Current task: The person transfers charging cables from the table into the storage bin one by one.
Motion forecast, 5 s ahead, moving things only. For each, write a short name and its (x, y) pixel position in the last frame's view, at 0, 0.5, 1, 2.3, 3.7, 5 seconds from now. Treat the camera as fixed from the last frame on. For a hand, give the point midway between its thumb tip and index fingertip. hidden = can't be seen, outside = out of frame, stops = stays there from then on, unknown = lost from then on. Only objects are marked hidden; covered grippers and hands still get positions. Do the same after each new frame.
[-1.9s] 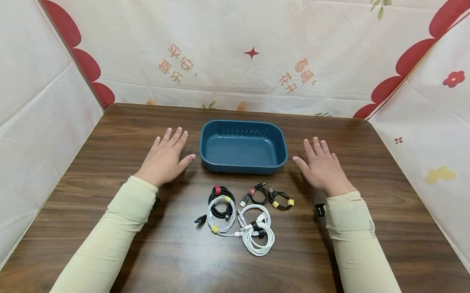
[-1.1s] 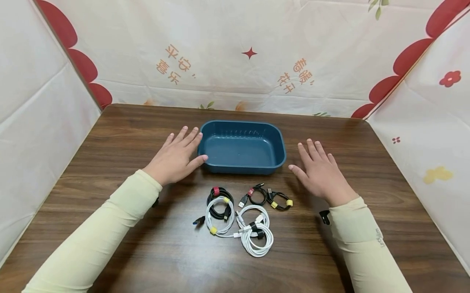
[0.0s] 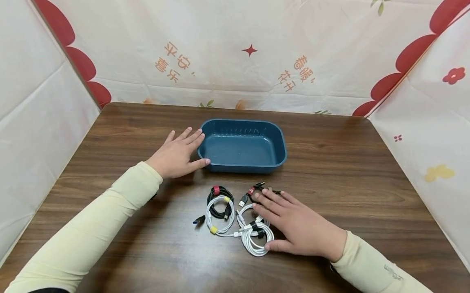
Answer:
thick white cable coil with black strap: (258, 239) (258, 239) (258, 239) (258, 237) (257, 180) (240, 140)
right hand: (266, 225) (260, 234) (259, 236) (261, 235) (262, 178) (245, 139)

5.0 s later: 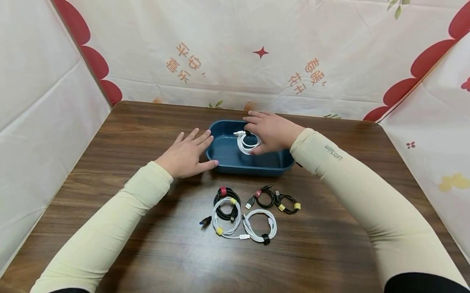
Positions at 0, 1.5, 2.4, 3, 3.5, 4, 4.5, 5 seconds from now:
thick white cable coil with black strap: (249, 142) (231, 144) stops
right hand: (254, 141) (236, 141) (234, 137) (238, 145) (250, 176) (259, 210) (266, 223) (263, 227)

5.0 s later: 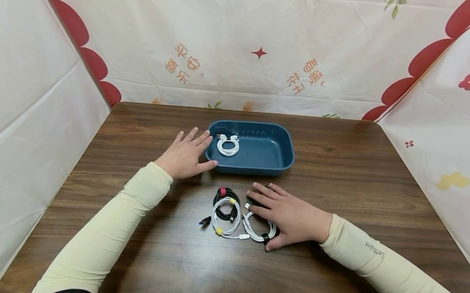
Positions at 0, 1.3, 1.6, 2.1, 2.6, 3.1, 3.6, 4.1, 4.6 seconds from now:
thin white cable coil with black strap: (260, 225) (259, 218) (258, 214) (255, 204) (257, 189) (259, 175) (258, 162) (256, 142) (253, 136)
right hand: (263, 227) (262, 221) (262, 216) (259, 208) (262, 191) (263, 178) (262, 164) (262, 146) (259, 139)

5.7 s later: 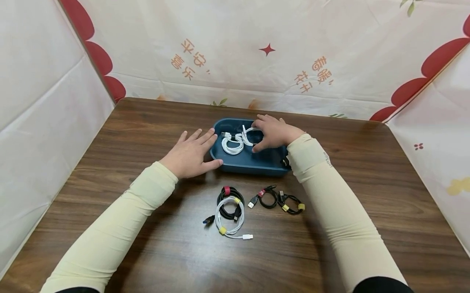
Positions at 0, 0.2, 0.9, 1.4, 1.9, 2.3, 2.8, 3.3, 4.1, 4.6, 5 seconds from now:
right hand: (259, 138) (259, 141) (259, 141) (258, 135) (260, 125) (251, 159) (240, 212) (235, 219) stops

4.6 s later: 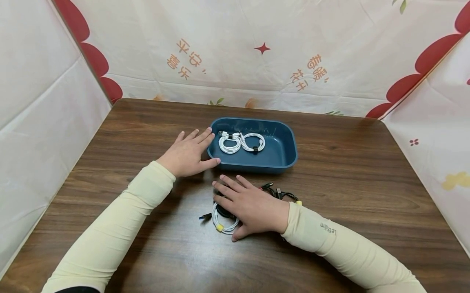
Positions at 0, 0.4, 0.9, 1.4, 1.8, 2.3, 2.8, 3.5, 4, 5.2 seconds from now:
white cable coil with yellow straps: (227, 215) (227, 215) (228, 216) (228, 216) (228, 217) (230, 208) (237, 176) (236, 143) (234, 142) (228, 149)
right hand: (229, 217) (230, 216) (231, 214) (232, 214) (233, 215) (235, 205) (240, 173) (242, 138) (240, 138) (232, 149)

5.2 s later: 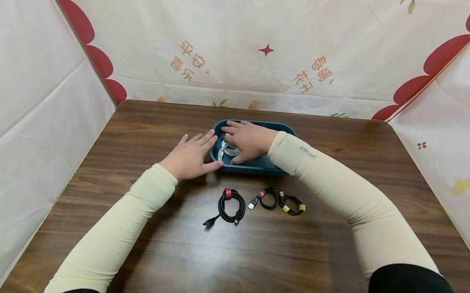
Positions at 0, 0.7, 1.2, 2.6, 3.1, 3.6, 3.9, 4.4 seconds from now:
right hand: (235, 151) (265, 133) (289, 146) (296, 150) stops

